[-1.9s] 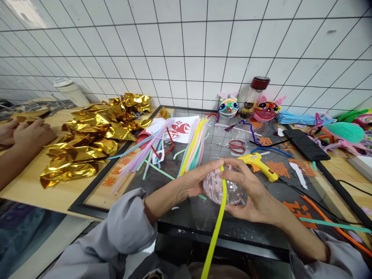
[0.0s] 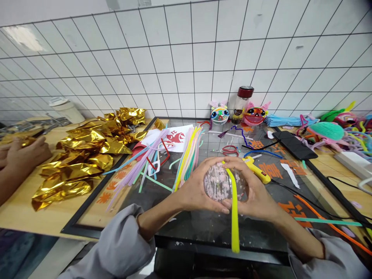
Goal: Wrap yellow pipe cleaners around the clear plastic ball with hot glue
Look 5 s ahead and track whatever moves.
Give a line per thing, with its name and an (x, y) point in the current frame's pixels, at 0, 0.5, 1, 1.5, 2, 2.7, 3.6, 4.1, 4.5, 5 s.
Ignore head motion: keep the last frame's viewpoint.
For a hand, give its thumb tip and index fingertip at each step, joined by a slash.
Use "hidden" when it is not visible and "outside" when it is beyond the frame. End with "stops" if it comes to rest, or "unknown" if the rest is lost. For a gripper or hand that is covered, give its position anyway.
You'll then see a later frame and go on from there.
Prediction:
clear plastic ball: (224, 184) (223, 183) (223, 183) (222, 183) (221, 186) (223, 189) stops
yellow pipe cleaner: (235, 203) (226, 158) (221, 156) (221, 159) (226, 147) (235, 157) (235, 160) (230, 165) (243, 184) (243, 192)
left hand: (230, 217)/(224, 160) (232, 219)/(221, 162) (232, 216)/(219, 163) (228, 212)/(221, 163) (227, 215)/(222, 161) (229, 231)/(228, 163) (231, 232)/(229, 163) (228, 218)/(227, 167) (227, 221)/(230, 166) (226, 234)/(230, 166)
right hand: (222, 199)/(224, 169) (220, 200)/(222, 158) (221, 205)/(224, 156) (222, 204)/(224, 156) (232, 192)/(228, 156) (232, 195)/(232, 174) (231, 199)/(231, 175) (229, 200)/(231, 175) (230, 206)/(231, 179) (227, 206)/(231, 179)

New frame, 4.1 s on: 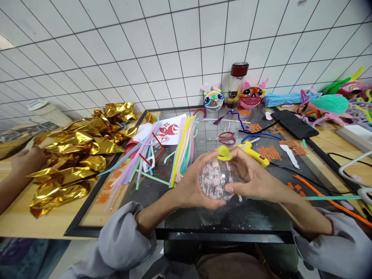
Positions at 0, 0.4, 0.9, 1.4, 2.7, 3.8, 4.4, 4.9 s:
yellow pipe cleaner: (225, 153) (239, 171) (239, 180) (235, 201) (241, 204) (238, 129) (236, 123) (230, 124)
left hand: (226, 206)/(222, 155) (226, 209)/(225, 154) (224, 222)/(225, 154) (226, 207)/(225, 154) (223, 205)/(223, 156) (224, 210)/(224, 170) (224, 207)/(218, 167) (226, 209)/(219, 166)
right hand: (225, 189)/(226, 164) (226, 196)/(227, 168) (223, 195)/(227, 168) (219, 196)/(225, 170) (228, 169)/(225, 170) (227, 163)/(230, 169) (227, 163)/(224, 172) (226, 169)/(222, 172)

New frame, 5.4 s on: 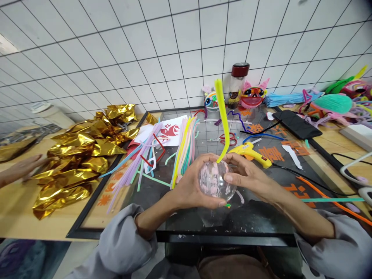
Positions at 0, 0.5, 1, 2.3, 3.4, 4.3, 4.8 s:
clear plastic ball: (217, 181) (218, 182) (218, 179) (218, 176) (209, 168) (206, 161) (210, 165)
yellow pipe cleaner: (224, 122) (226, 124) (226, 129) (234, 127) (208, 116) (206, 111) (211, 116)
yellow hot glue gun: (250, 152) (250, 152) (250, 152) (250, 152) (242, 152) (254, 136) (250, 139)
left hand: (227, 208)/(218, 163) (227, 218)/(219, 159) (229, 212)/(218, 154) (233, 199)/(215, 160) (217, 180)/(207, 149) (214, 171)/(201, 140) (218, 176)/(210, 147)
right hand: (224, 176)/(220, 163) (223, 181)/(222, 166) (221, 181)/(220, 162) (219, 176)/(222, 163) (241, 149)/(239, 144) (251, 144)/(260, 139) (247, 147)/(259, 145)

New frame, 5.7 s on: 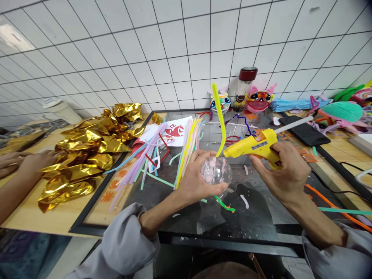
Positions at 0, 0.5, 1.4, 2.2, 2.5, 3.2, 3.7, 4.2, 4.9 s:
yellow pipe cleaner: (221, 120) (223, 122) (224, 124) (221, 120) (228, 124) (227, 121) (229, 121) (230, 122) (238, 125)
right hand: (251, 153)/(262, 154) (252, 155)/(262, 154) (254, 155)/(263, 153) (251, 161)/(261, 159) (253, 156)/(265, 156) (251, 161)/(262, 159) (255, 156)/(266, 156) stops

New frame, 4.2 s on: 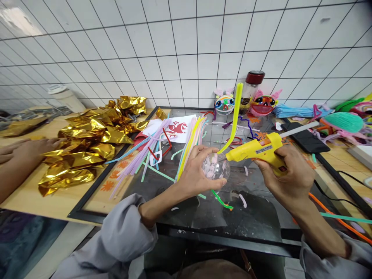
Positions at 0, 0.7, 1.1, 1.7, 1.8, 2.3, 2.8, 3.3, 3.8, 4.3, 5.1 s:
yellow pipe cleaner: (235, 122) (243, 126) (237, 123) (238, 122) (241, 122) (236, 119) (242, 123) (244, 128) (242, 124) (237, 120) (246, 127)
yellow hot glue gun: (259, 149) (260, 148) (261, 147) (258, 152) (259, 150) (256, 155) (258, 154) (263, 148) (261, 152) (256, 157) (263, 150)
right hand: (256, 158)/(267, 158) (257, 156)/(269, 157) (257, 157)/(269, 158) (256, 161)/(267, 161) (258, 159)/(268, 160) (253, 164)/(263, 163) (256, 163)/(265, 162) (260, 158)/(270, 159) (260, 160)/(269, 161) (256, 166)/(263, 165) (261, 159)/(269, 160)

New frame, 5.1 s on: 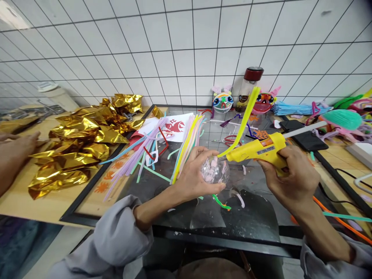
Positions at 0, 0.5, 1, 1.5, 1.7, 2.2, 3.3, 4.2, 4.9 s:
clear plastic ball: (214, 171) (213, 168) (211, 165) (215, 171) (215, 172) (214, 168) (215, 170) (211, 165) (207, 161)
yellow pipe cleaner: (244, 125) (240, 121) (237, 117) (242, 124) (243, 126) (240, 123) (243, 124) (229, 119) (207, 107)
yellow hot glue gun: (261, 149) (261, 150) (255, 156) (260, 150) (261, 147) (258, 152) (260, 150) (265, 144) (250, 158)
left hand: (221, 186)/(219, 155) (220, 182)/(216, 153) (219, 180)/(214, 151) (221, 184)/(218, 155) (222, 186)/(219, 156) (221, 181)/(217, 153) (222, 183)/(218, 154) (219, 178)/(213, 150) (214, 168)/(206, 146)
right hand: (259, 158)/(267, 159) (259, 159)/(266, 161) (256, 164)/(261, 161) (259, 159)/(267, 159) (262, 157)/(267, 157) (258, 160)/(265, 161) (260, 159)/(267, 160) (260, 156)/(269, 154) (252, 161)/(261, 163)

